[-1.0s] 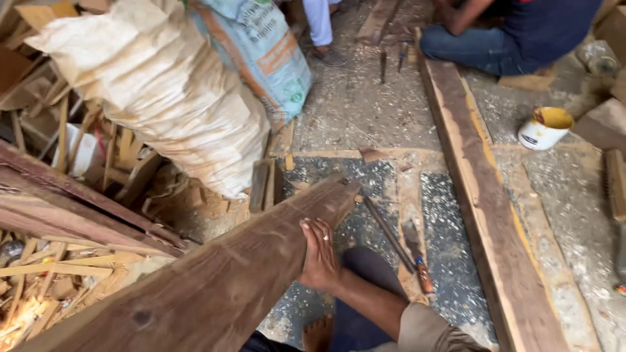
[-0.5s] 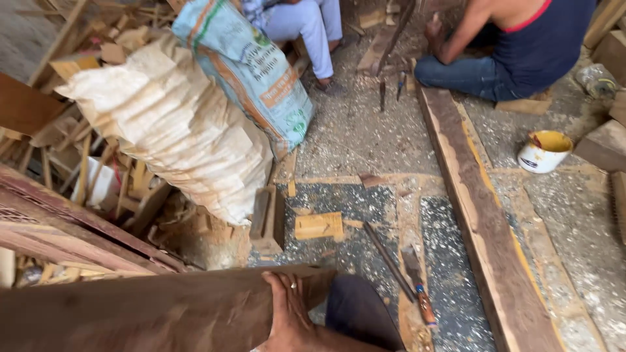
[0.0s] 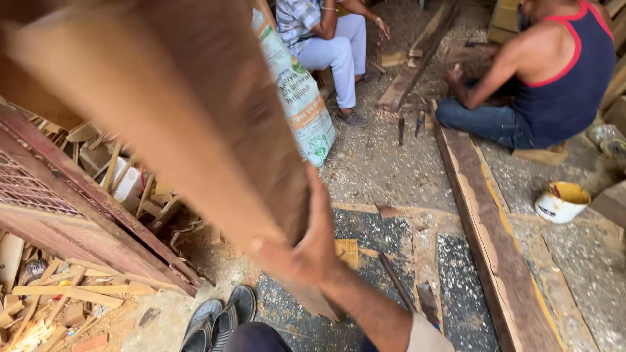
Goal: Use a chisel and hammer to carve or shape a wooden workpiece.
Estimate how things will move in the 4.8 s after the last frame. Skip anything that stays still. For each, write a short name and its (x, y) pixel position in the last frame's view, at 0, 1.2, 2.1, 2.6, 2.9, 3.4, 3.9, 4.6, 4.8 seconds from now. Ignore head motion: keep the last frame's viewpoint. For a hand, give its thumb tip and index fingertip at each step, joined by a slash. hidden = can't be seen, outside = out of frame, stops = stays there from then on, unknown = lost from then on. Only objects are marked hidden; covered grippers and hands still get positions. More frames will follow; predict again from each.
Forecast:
wooden beam with forked end: (205, 137) (386, 225) (284, 279) (295, 290) (298, 284) stops

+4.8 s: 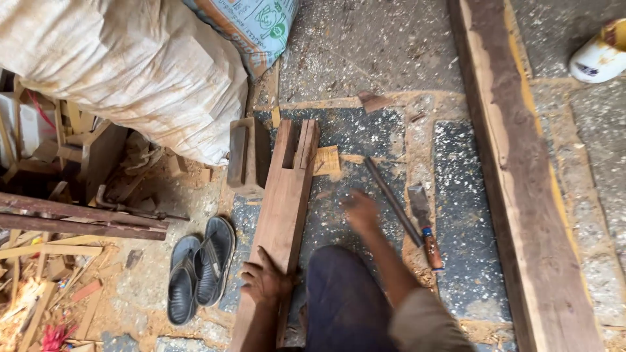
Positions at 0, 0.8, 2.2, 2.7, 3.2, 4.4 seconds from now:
wooden beam with forked end: (278, 233) (279, 213) (286, 181) (295, 185) (283, 207) (283, 207)
wooden-handled chisel: (426, 230) (426, 230) (426, 230) (426, 230) (426, 230) (368, 255)
left hand: (299, 273)/(256, 246) (281, 244)/(255, 227) (287, 175)/(272, 162) (293, 182)/(279, 170) (342, 193)/(332, 170) (346, 227)/(354, 225)
right hand: (344, 204)/(348, 194) (406, 270)/(442, 251) unknown

